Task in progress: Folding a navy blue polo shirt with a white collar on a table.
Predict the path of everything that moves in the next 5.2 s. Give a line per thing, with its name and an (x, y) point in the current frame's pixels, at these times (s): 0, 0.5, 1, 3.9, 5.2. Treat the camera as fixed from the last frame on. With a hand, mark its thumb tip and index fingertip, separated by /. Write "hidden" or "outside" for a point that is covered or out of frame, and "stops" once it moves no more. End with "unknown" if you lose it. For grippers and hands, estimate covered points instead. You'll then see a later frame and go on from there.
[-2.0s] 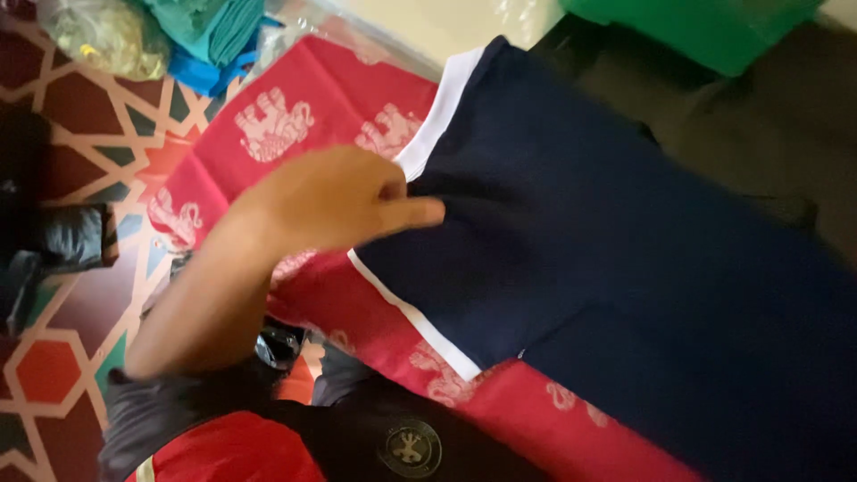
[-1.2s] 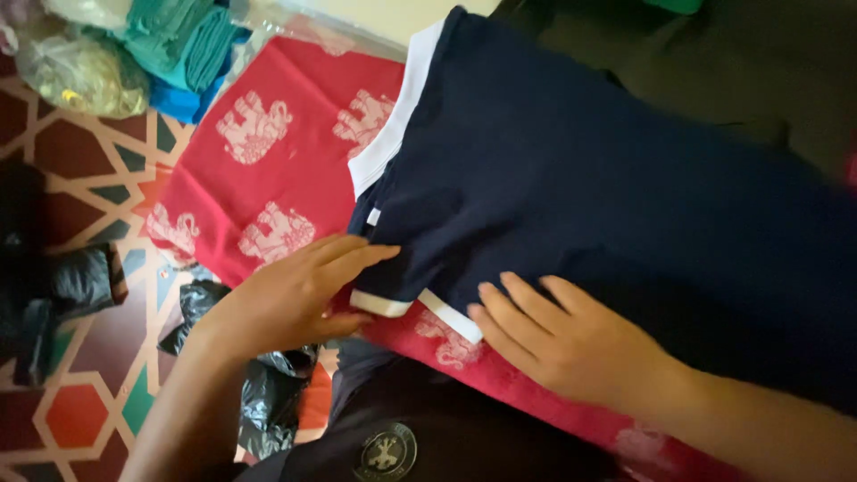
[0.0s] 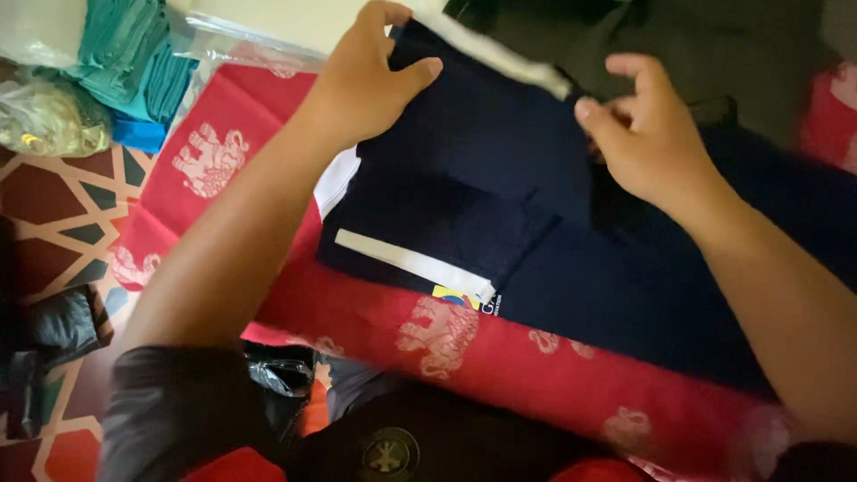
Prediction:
navy blue polo shirt with white collar: (603, 234) (630, 235) (635, 245) (624, 209) (587, 191)
left hand: (433, 62)/(405, 19) (451, 96)/(436, 42) (490, 264)/(537, 205) (423, 168)/(409, 146) (410, 113)/(395, 97)
right hand: (583, 107)/(606, 68) (615, 295)/(643, 289) (676, 322)/(676, 261) unknown

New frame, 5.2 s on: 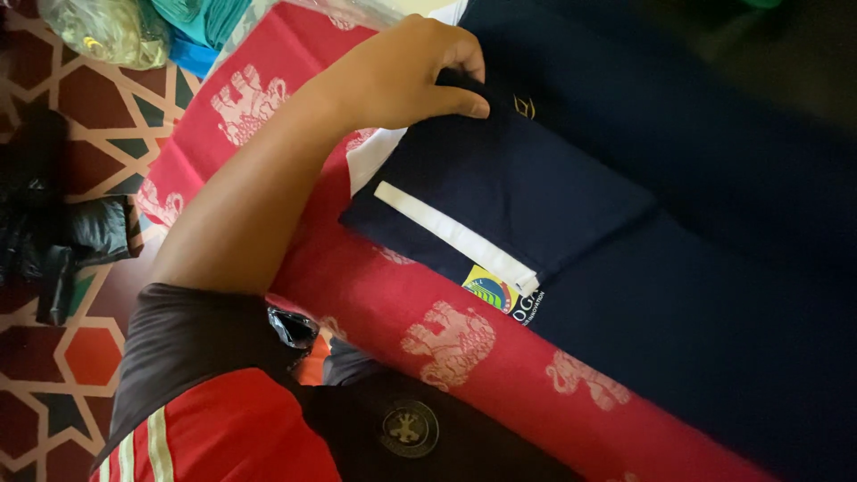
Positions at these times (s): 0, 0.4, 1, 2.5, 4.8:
navy blue polo shirt with white collar: (663, 234) (674, 243) (730, 278) (715, 274) (702, 311)
left hand: (488, 110)/(476, 89) (478, 98)/(462, 84) (508, 105)/(504, 58) (453, 6)/(417, 26) (518, 190)/(545, 155)

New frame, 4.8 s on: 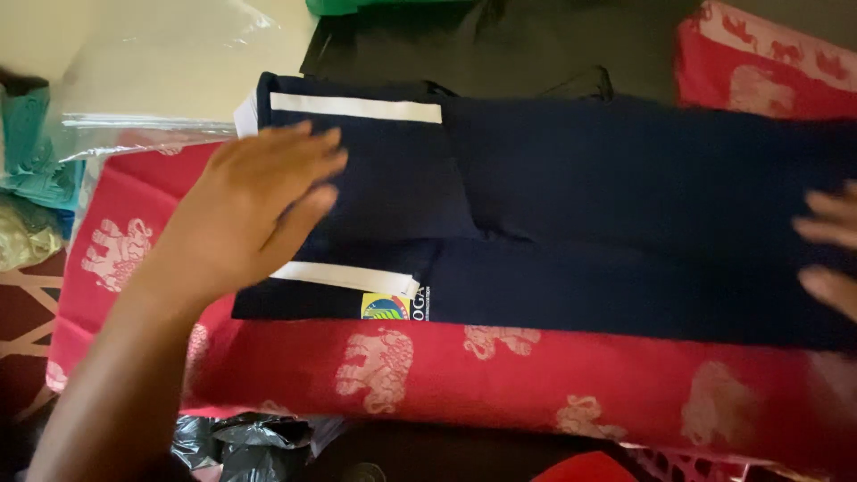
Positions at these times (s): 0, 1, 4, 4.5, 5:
navy blue polo shirt with white collar: (549, 221) (546, 193) (522, 189) (506, 187) (550, 211)
left hand: (328, 197)/(343, 159) (443, 162)/(429, 92) (273, 85)/(261, 73) (257, 63)/(241, 33) (432, 213)/(413, 122)
right hand: (796, 269)/(786, 215) (780, 132)/(823, 79) unknown

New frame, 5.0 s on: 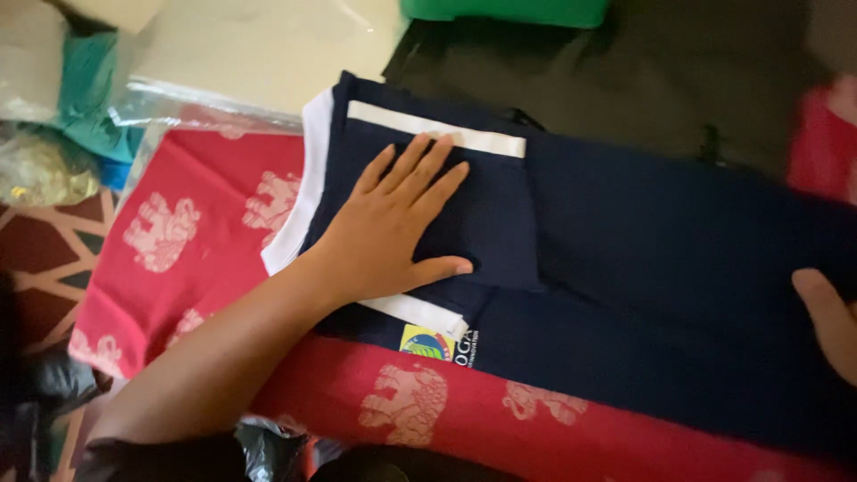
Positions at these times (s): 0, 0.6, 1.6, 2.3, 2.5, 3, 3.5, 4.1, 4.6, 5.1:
navy blue polo shirt with white collar: (589, 274) (624, 274) (624, 274) (624, 274) (624, 274) (624, 274) (624, 274) (632, 264) (644, 263) (561, 251)
left hand: (470, 265)/(466, 167) (453, 263)/(426, 132) (450, 247)/(465, 152) (448, 250)/(468, 165) (446, 247)/(466, 165) (447, 248)/(465, 161) (433, 230)/(446, 140) (427, 221)/(435, 140) (434, 224)/(443, 142) (434, 229)/(445, 144)
right hand: (793, 266)/(778, 280) (742, 286)/(754, 214) (760, 267)/outside (745, 267)/(792, 191) outside (785, 259)/(826, 190) outside outside outside (703, 298)/(738, 300)

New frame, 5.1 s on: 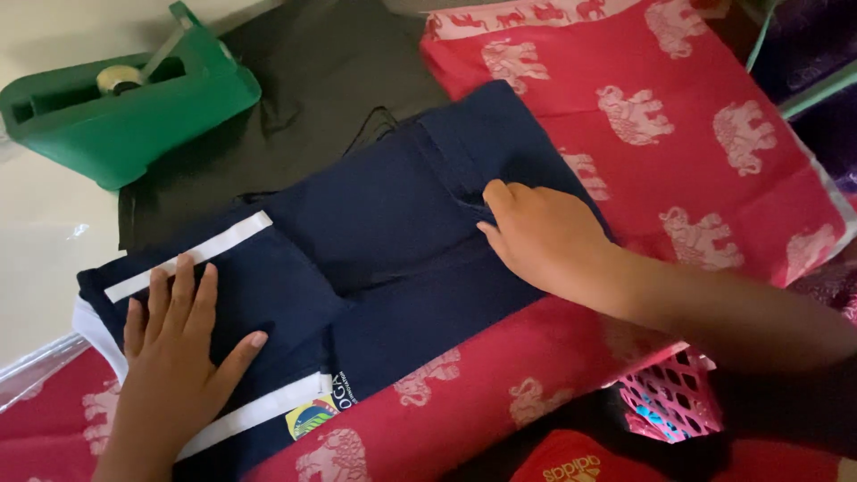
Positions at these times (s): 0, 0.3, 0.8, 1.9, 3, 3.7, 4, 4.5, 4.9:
navy blue polo shirt with white collar: (368, 274) (354, 273) (360, 288) (367, 278) (350, 294) (265, 324) (242, 338) (235, 340) (223, 348)
left hand: (259, 339)/(211, 269) (260, 338)/(210, 267) (260, 344)/(208, 273) (256, 343)/(207, 272) (301, 263)/(343, 247) (187, 329)/(176, 295) (108, 381)/(115, 377) (101, 378)/(70, 381) (135, 380)/(136, 378)
right hand: (484, 228)/(503, 212) (479, 229)/(494, 212) (461, 247)/(435, 141) (528, 140)/(548, 114) (401, 194)/(451, 176) (400, 254)/(382, 191) (349, 296)/(332, 257) (298, 304)/(308, 280) (279, 327)/(261, 280)

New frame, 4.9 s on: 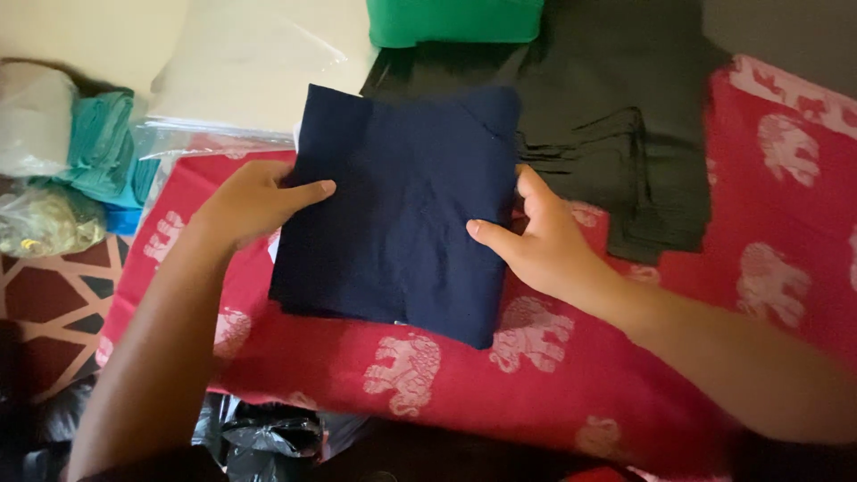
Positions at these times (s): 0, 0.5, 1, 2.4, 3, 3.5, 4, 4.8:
navy blue polo shirt with white collar: (398, 214) (567, 219) (559, 234) (545, 230) (547, 241) (554, 237) (550, 238) (547, 241)
left hand: (339, 193)/(331, 193) (450, 204)/(432, 167) (477, 191)/(428, 190) (443, 217)/(420, 210) (551, 247)/(543, 163) (475, 179)/(499, 139) (422, 167)/(479, 144) (417, 173)/(475, 155)
right hand: (471, 225)/(482, 180) (673, 228)/(720, 166) (610, 217)/(629, 163) (601, 239)/(608, 188) (565, 253)/(588, 172) (586, 235)/(598, 182) (459, 337)/(395, 315) (455, 298)/(444, 302)

